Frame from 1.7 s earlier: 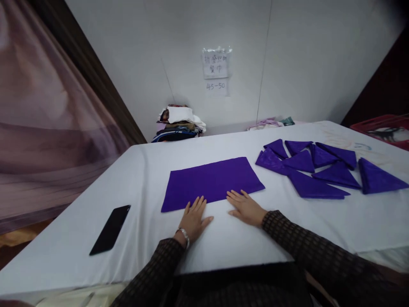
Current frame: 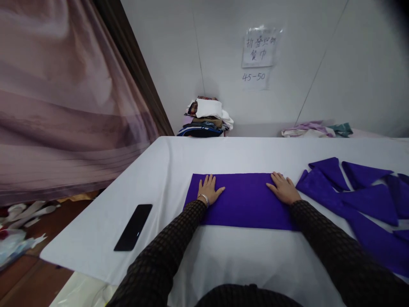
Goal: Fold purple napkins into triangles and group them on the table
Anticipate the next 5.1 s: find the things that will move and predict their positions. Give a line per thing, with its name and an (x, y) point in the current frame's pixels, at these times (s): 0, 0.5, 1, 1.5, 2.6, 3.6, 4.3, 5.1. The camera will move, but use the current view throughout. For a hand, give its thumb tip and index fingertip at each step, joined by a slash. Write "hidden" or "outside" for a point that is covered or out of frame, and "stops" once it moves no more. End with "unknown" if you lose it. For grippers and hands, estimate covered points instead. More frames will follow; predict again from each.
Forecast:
purple cloth napkin: (245, 200) (245, 200) (245, 200) (245, 207) (243, 249) (258, 222) stops
left hand: (224, 186)/(215, 177) (211, 182)/(204, 174) (190, 205)/(183, 195) (188, 204)/(184, 196) (209, 216)/(216, 221) (236, 200)/(234, 203) (235, 197)/(233, 203) (233, 197)/(232, 203)
right hand: (269, 184)/(271, 175) (268, 184)/(270, 175) (259, 239)/(252, 219) (222, 240)/(215, 217) (249, 274)/(240, 268) (287, 215)/(283, 212) (293, 220)/(293, 211) (291, 220)/(301, 206)

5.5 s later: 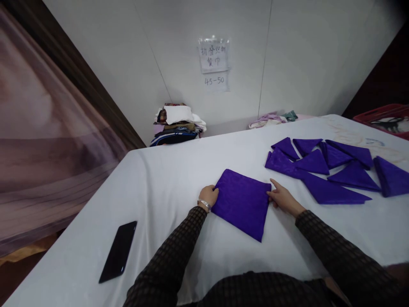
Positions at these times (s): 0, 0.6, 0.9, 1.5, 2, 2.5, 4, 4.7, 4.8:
left hand: (217, 189)/(218, 192) (216, 188)/(213, 184) (227, 199)/(224, 187) (234, 208)/(227, 192) (232, 206)/(227, 191) (244, 212)/(239, 195) (223, 225)/(232, 217) (222, 218)/(230, 212) (219, 214)/(226, 210)
right hand: (266, 193)/(269, 178) (266, 193)/(265, 179) (238, 198)/(231, 190) (222, 186)/(219, 176) (228, 208)/(225, 189) (246, 198)/(244, 183) (269, 204)/(269, 201) (255, 175)/(250, 170) (255, 176)/(252, 173)

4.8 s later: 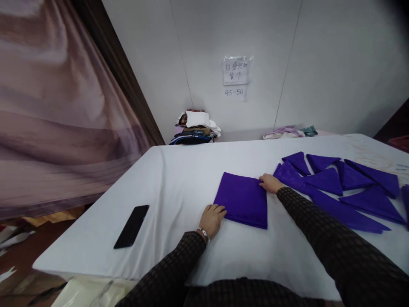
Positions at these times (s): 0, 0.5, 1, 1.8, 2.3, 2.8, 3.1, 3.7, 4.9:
purple cloth napkin: (243, 199) (238, 203) (253, 218) (236, 216) (233, 215) (231, 213) (231, 214) (230, 216) (243, 196)
left hand: (220, 213)/(227, 211) (229, 217)/(233, 207) (247, 256)/(255, 241) (226, 239)/(222, 217) (222, 241)/(219, 219) (216, 238)/(214, 221) (213, 239)/(212, 223) (214, 237)/(214, 228) (241, 214)/(239, 197)
right hand: (261, 184)/(258, 181) (266, 215)/(267, 213) (275, 241)/(270, 231) (229, 202)/(229, 199) (228, 198)/(230, 200) (227, 196)/(229, 200) (227, 196)/(230, 200) (228, 196)/(231, 201) (230, 188)/(230, 181)

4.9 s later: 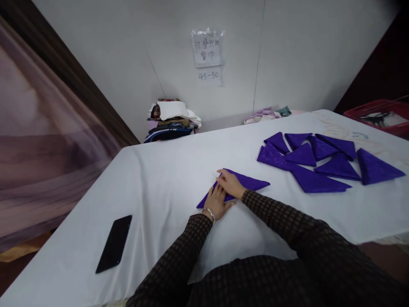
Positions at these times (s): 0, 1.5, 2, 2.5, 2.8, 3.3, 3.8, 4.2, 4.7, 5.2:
right hand: (219, 179)/(218, 172) (266, 188)/(264, 185) (267, 186)/(266, 188) (268, 185)/(267, 188) (267, 188)/(268, 189) (267, 186)/(269, 190) (267, 184)/(267, 189) (267, 184)/(268, 188) (267, 185)/(271, 189) (247, 201)/(242, 186)

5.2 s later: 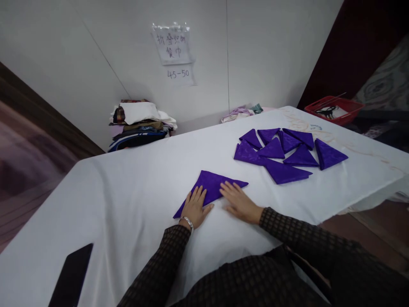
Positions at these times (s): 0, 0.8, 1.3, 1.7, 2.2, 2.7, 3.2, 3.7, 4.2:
right hand: (226, 203)/(220, 189) (238, 198)/(233, 183) (207, 208)/(203, 188) (203, 197)/(203, 184) (206, 197)/(205, 184) (206, 198)/(203, 184) (207, 201)/(203, 186) stops

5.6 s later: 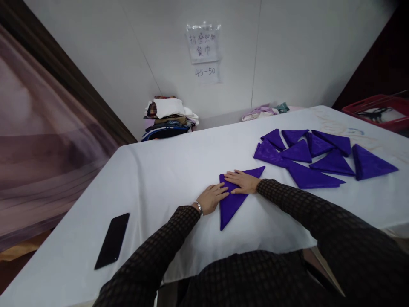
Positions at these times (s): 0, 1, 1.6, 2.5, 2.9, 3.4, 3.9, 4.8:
left hand: (217, 200)/(230, 195) (219, 197)/(229, 193) (224, 195)/(223, 188) (219, 198)/(216, 190) (218, 198)/(217, 192) (212, 204)/(212, 194) (211, 200)/(213, 194) (209, 203)/(212, 196)
right hand: (232, 193)/(223, 179) (237, 206)/(228, 195) (237, 186)/(236, 186) (236, 178)/(242, 181) (236, 177)/(241, 180) stops

